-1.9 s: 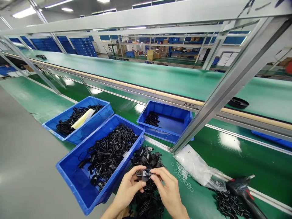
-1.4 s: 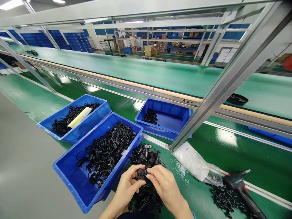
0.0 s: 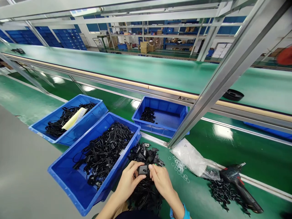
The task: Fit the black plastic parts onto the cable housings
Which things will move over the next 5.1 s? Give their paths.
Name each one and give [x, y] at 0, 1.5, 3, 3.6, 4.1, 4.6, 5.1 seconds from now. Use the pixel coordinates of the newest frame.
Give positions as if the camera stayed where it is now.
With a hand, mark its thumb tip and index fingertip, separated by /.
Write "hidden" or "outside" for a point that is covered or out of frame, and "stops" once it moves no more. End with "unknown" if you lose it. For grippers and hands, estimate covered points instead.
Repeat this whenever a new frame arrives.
black cable housing with cord: [143, 170] [122, 154] [145, 180] [141, 183] [150, 157] hidden hidden
black cable housing with cord: hidden hidden hidden [114, 149] [107, 155] [160, 174] [150, 174]
left hand: [145, 175]/[145, 166] [128, 158]/[126, 148] [145, 189]/[148, 176] [119, 154]/[119, 150] [108, 160]/[110, 147] unknown
right hand: [150, 164]/[152, 177] [212, 182]/[212, 183] [149, 175]/[150, 186] [141, 186]/[141, 180] [152, 157]/[151, 154] [155, 180]/[150, 175] [201, 184]/[197, 176]

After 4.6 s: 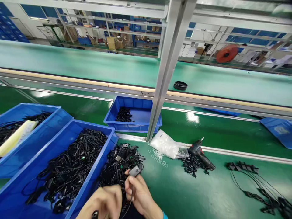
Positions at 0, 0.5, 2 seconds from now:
black cable housing with cord: [135, 172] [124, 175] [124, 186]
right hand: [129, 179]/[125, 176] [175, 166]/[171, 161] [130, 184]/[132, 187]

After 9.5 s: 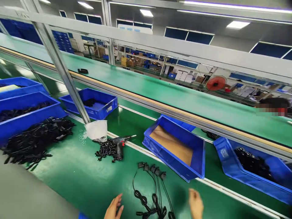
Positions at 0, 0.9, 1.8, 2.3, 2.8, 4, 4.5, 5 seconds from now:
black cable housing with cord: [141, 165] [146, 162] [146, 159] [153, 168] [156, 174] [158, 184] [154, 187] [155, 187]
bunch of black cable housings: [157, 172] [156, 174] [164, 171] [164, 169] [168, 176] [173, 191] [175, 196] [176, 196]
left hand: [127, 202]/[127, 193] [148, 167]/[146, 158] [151, 162]/[152, 157] [158, 174]/[157, 166] [163, 186]/[162, 171] [169, 201]/[164, 180] [159, 190]/[157, 184] [157, 192]/[160, 187]
right hand: [191, 184]/[190, 188] [155, 177]/[160, 170] [164, 164]/[160, 164] [159, 171]/[159, 165] [161, 176]/[161, 170] [165, 191]/[163, 179] [167, 196]/[172, 183] [167, 199]/[171, 186]

